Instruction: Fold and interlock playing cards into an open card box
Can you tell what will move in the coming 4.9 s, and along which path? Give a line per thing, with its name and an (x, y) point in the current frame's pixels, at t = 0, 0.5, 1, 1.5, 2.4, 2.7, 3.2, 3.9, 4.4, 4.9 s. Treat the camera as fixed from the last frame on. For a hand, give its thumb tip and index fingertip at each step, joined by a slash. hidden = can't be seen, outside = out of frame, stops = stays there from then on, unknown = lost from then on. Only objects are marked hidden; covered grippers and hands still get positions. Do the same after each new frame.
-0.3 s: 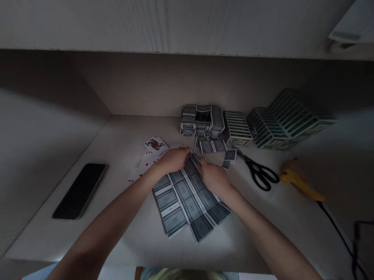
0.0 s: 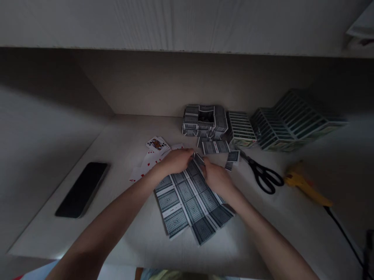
sheet of joined playing cards (unfolded box): (192, 196) (188, 194) (186, 192) (186, 191) (188, 191) (185, 191) (185, 191) (186, 192) (184, 187) (182, 183)
left hand: (191, 159)/(191, 159) (193, 157)/(195, 157) (181, 145)/(182, 144) (165, 166)/(159, 170) (179, 153)/(181, 149) (175, 152)/(181, 151) (175, 152)/(179, 154) (187, 150)/(192, 152) (165, 153)/(168, 150) unknown
right hand: (202, 167)/(203, 166) (202, 167)/(199, 149) (209, 161)/(203, 156) (208, 163)/(206, 151) (207, 153)/(199, 155) (204, 151)/(199, 150) (200, 151)/(193, 154) (201, 157)/(199, 160) (206, 155)/(202, 155) (209, 163)/(204, 158)

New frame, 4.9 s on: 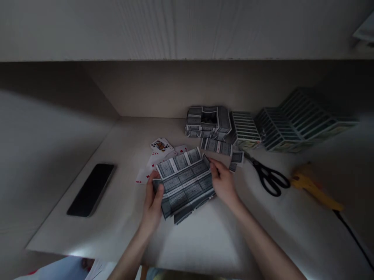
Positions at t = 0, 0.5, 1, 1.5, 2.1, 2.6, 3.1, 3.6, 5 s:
sheet of joined playing cards (unfolded box): (186, 184) (192, 177) (198, 180) (198, 181) (199, 182) (199, 182) (197, 174) (197, 177) (194, 179)
right hand: (212, 165)/(208, 159) (209, 168)/(215, 148) (218, 161)/(217, 150) (221, 158)/(216, 152) (219, 160)/(214, 155) (219, 161)/(215, 159) (218, 163)/(213, 157) (217, 164)/(216, 152) (219, 164)/(215, 157)

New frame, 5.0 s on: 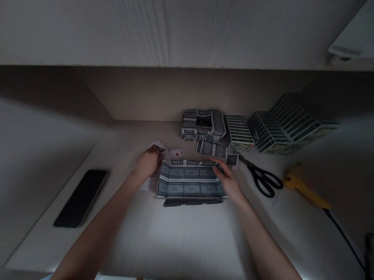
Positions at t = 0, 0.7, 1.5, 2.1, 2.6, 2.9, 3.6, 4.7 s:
sheet of joined playing cards (unfolded box): (190, 183) (192, 183) (190, 190) (186, 209) (184, 212) (183, 210) (187, 210) (189, 211)
black-suit face card: (158, 147) (148, 142) (190, 154) (218, 163) (209, 155) (205, 158) (201, 163) (204, 164)
left hand: (162, 156)/(162, 153) (155, 141)/(157, 138) (175, 163)/(169, 148) (184, 167)/(184, 167) (186, 170)/(186, 169) (184, 168)/(186, 167) (181, 170)/(182, 164) (188, 167)/(189, 161)
right hand: (215, 167)/(211, 160) (224, 165)/(221, 162) unknown

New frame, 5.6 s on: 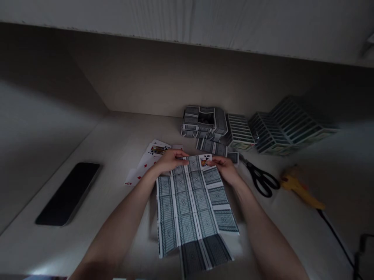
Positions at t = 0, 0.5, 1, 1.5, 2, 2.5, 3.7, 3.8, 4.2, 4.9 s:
sheet of joined playing cards (unfolded box): (192, 210) (193, 209) (201, 205) (213, 191) (209, 189) (208, 190) (210, 191) (209, 191) (208, 194) (209, 199)
black-suit face card: (205, 161) (204, 161) (198, 157) (184, 158) (182, 156) (181, 161) (177, 165) (176, 166) (180, 165) (182, 165)
left hand: (190, 164)/(191, 159) (190, 164)/(190, 159) (187, 162)/(188, 158) (183, 173)/(186, 167) (181, 161)/(183, 156) (179, 162)/(181, 159) (175, 163)/(179, 167) unknown
right hand: (208, 163)/(206, 162) (207, 163)/(205, 162) (225, 154)/(219, 151) (201, 186)/(196, 172) (192, 169)/(191, 163) (184, 165)/(184, 164) (187, 178)/(177, 165) (186, 180)/(176, 166) (182, 165)/(182, 164) (185, 168)/(185, 165)

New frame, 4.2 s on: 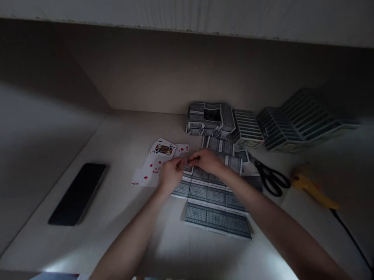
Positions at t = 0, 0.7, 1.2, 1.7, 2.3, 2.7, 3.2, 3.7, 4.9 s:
sheet of joined playing cards (unfolded box): (215, 194) (217, 199) (217, 196) (214, 201) (215, 201) (216, 201) (217, 194) (217, 195) (206, 195)
black-suit face card: (186, 164) (188, 164) (189, 164) (188, 161) (189, 162) (189, 163) (189, 162) (190, 165) (183, 156)
left hand: (185, 161)/(185, 167) (189, 171)/(191, 160) (187, 168)/(189, 159) (187, 163)/(186, 161) (185, 164)/(186, 163) (184, 164)/(185, 165) (185, 164)/(187, 161) (180, 172)/(188, 163) (230, 219)/(227, 187)
right hand: (188, 165)/(188, 164) (191, 168)/(191, 165) (196, 164)/(189, 162) (204, 159)/(202, 155) (206, 159)/(205, 157) (206, 158)/(204, 156) (203, 158)/(198, 157) (202, 162)/(193, 162) (205, 160)/(203, 160)

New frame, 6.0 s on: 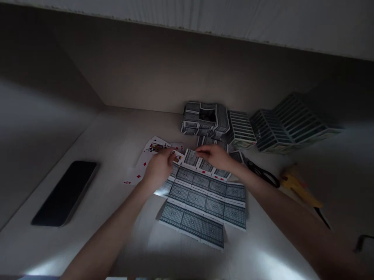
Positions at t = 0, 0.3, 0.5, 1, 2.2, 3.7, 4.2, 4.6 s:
sheet of joined playing cards (unfolded box): (200, 198) (203, 198) (203, 197) (204, 197) (209, 195) (201, 199) stops
left hand: (174, 155)/(176, 149) (174, 158)/(179, 158) (174, 160)/(180, 159) (179, 157)/(186, 154) (185, 158)/(187, 156) (216, 202)/(216, 182) (216, 204)/(217, 184) (215, 200)/(217, 184)
right hand: (197, 155)/(193, 154) (197, 157)/(191, 157) (198, 158)/(191, 158) (198, 156)/(192, 156) (198, 155)/(191, 154) (199, 159)/(199, 161) (200, 158)/(200, 160) (198, 158)/(195, 153)

